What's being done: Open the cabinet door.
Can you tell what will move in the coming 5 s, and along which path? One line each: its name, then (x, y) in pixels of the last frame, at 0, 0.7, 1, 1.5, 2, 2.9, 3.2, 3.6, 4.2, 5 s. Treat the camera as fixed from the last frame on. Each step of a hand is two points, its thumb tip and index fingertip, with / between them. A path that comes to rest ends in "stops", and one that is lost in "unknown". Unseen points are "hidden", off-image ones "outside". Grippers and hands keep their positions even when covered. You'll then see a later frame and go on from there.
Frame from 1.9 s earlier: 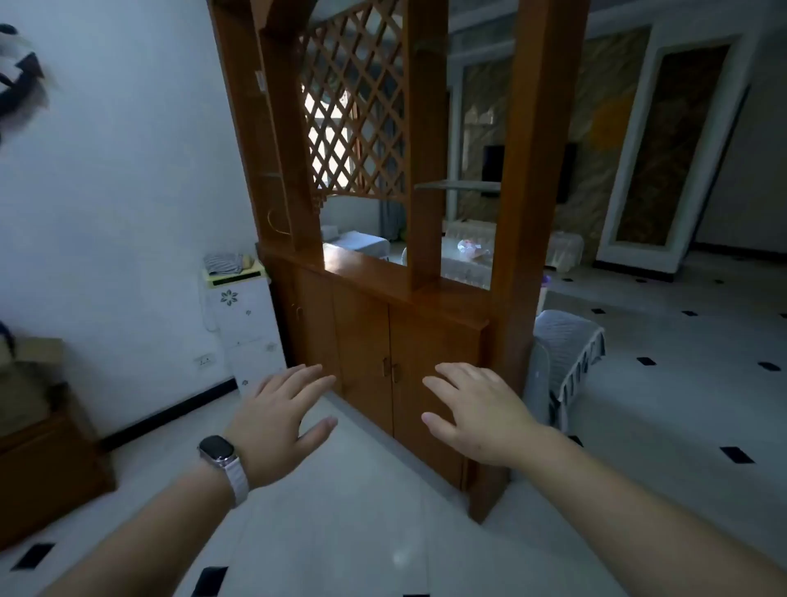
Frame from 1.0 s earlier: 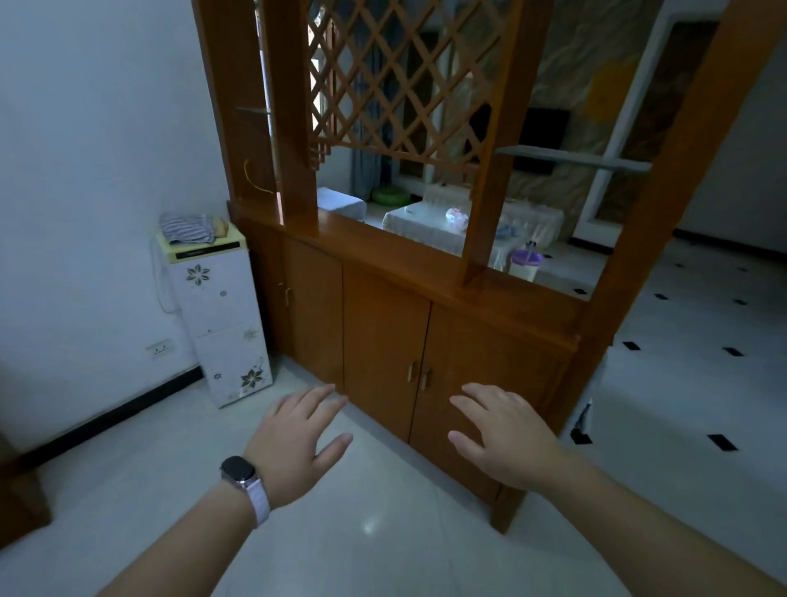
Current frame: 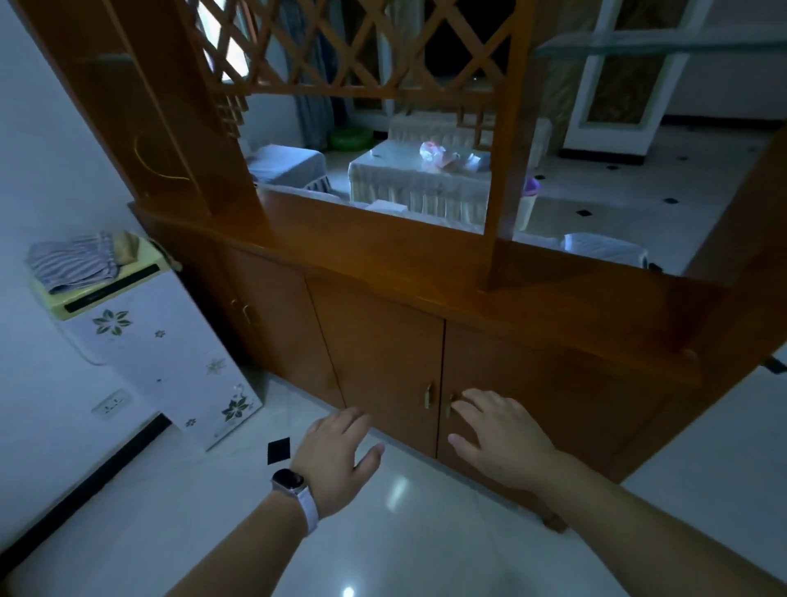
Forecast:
wooden cabinet door: (384, 363) (384, 363) (384, 363) (384, 363) (383, 341) (372, 365) (362, 365) (345, 367) (319, 364) (315, 369)
wooden cabinet door: (535, 406) (535, 406) (535, 406) (535, 406) (537, 399) (540, 432) (553, 448) (560, 474) (570, 482) (557, 477)
left hand: (380, 446)/(372, 423) (384, 397)/(391, 387) (393, 399)/(398, 391) (420, 399)/(419, 397) (432, 392)/(421, 397) (393, 427)/(393, 438) (377, 453)/(371, 454) (369, 465)/(357, 460) (326, 437)/(311, 424) (282, 416)/(286, 413)
right hand: (449, 431)/(451, 397) (425, 401)/(442, 393) (426, 405)/(441, 399) (446, 405)/(456, 405) (447, 403)/(445, 412) (441, 435)/(431, 443) (441, 460)/(434, 468) (421, 494)/(441, 504) (438, 512)/(456, 516) (467, 500)/(455, 502)

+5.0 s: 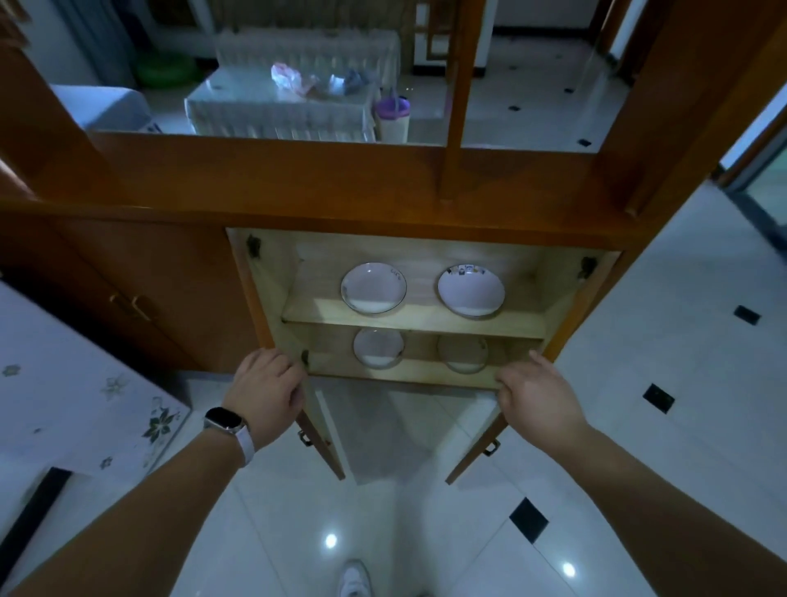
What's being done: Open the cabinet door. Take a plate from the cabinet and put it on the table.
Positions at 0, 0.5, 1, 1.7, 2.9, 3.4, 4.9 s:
wooden cabinet door: (277, 338) (258, 351) (238, 347) (226, 344) stops
wooden cabinet door: (547, 351) (577, 376) (620, 388) (612, 392) stops
left hand: (292, 391)/(294, 387) (286, 416)/(289, 375) (244, 417)/(239, 383) (249, 394)/(247, 362) (316, 340)/(314, 337) (334, 311)/(334, 303) (350, 291)/(349, 292)
right hand: (517, 392)/(509, 397) (555, 433)/(553, 397) (614, 440)/(624, 413) (526, 423)/(540, 393) (409, 333)/(422, 324) (397, 308)/(408, 306) (399, 294)/(403, 292)

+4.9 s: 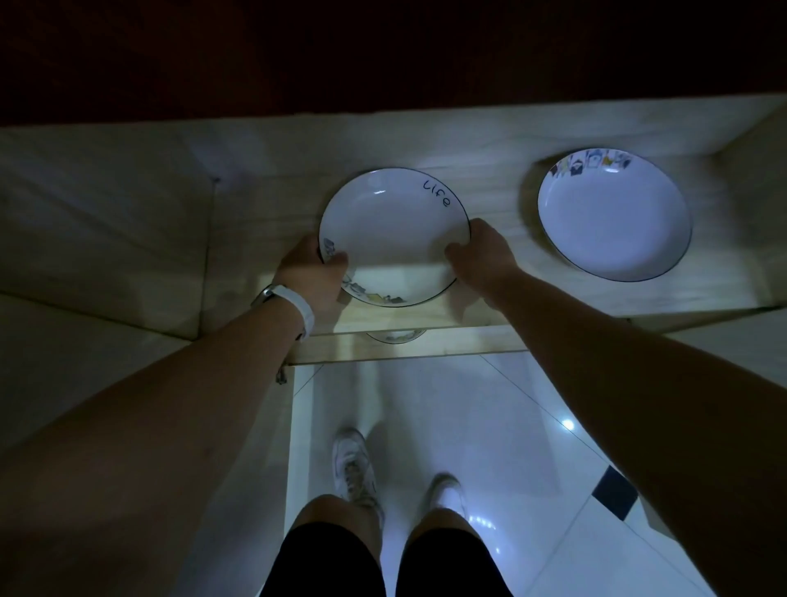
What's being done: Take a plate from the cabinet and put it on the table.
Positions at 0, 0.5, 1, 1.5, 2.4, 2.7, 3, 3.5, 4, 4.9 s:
white deep plate with Life lettering: (395, 236) (429, 254) (687, 373) hidden hidden hidden hidden hidden hidden hidden
left hand: (340, 251)/(340, 251) (353, 257)/(353, 252) (533, 334)/(533, 344) outside unknown
right hand: (453, 245)/(457, 234) (502, 275)/(497, 262) (776, 440)/(765, 411) unknown

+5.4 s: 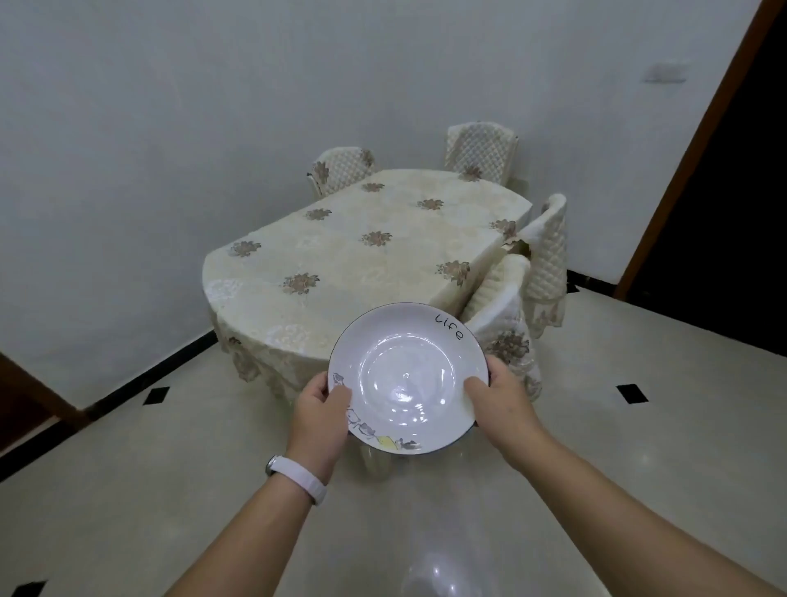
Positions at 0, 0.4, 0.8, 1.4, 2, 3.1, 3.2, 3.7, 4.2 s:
white deep plate with Life lettering: (408, 378) (386, 309) (354, 266) (373, 245) (398, 252) (401, 266) (401, 264) stops
left hand: (347, 394)/(356, 390) (337, 323)/(344, 325) (318, 277)/(318, 280) (343, 247)/(348, 236) (371, 257)/(376, 244) (377, 268)/(374, 265) (375, 265)/(370, 262) (370, 252)/(374, 252) (395, 265)/(408, 263)
right hand: (472, 387)/(456, 369) (435, 312)/(423, 299) (389, 269)/(384, 265) (401, 253)/(400, 247) (425, 258)/(423, 254) (425, 270)/(428, 271) (428, 270)/(430, 270) (412, 256)/(424, 256) (415, 277)/(433, 278)

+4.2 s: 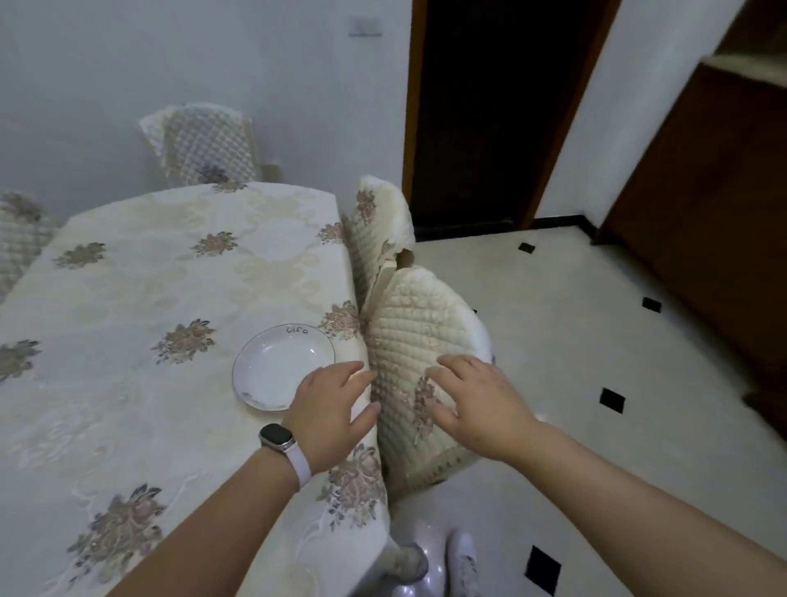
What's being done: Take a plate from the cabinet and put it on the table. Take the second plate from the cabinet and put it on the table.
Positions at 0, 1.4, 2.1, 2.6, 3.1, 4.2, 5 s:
left hand: (376, 404)/(372, 379) outside outside unknown
right hand: (430, 403)/(431, 380) outside outside unknown

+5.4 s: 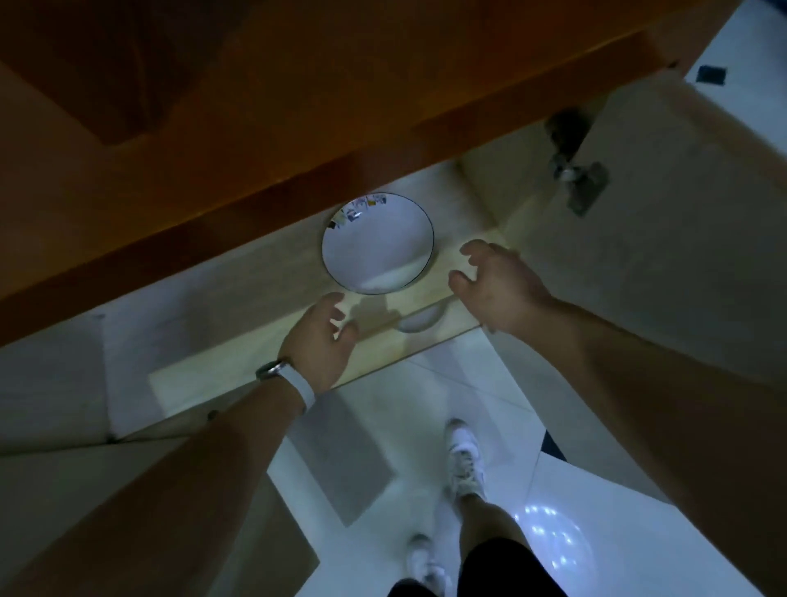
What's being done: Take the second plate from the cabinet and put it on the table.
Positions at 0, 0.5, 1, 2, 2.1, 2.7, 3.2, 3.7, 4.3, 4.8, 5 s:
white plate with colorful cartoon rim: (378, 243) (379, 243) (377, 244) (379, 351) (374, 381) outside hidden hidden hidden hidden hidden
left hand: (355, 325)/(344, 303) (355, 279)/(334, 267) (343, 269)/(338, 269) (316, 380)/(319, 349) (305, 411)/(310, 376) outside unknown
right hand: (451, 272)/(462, 250) (445, 236)/(447, 241) (424, 242)/(425, 244) (445, 356)/(447, 342) (455, 395)/(454, 367) unknown

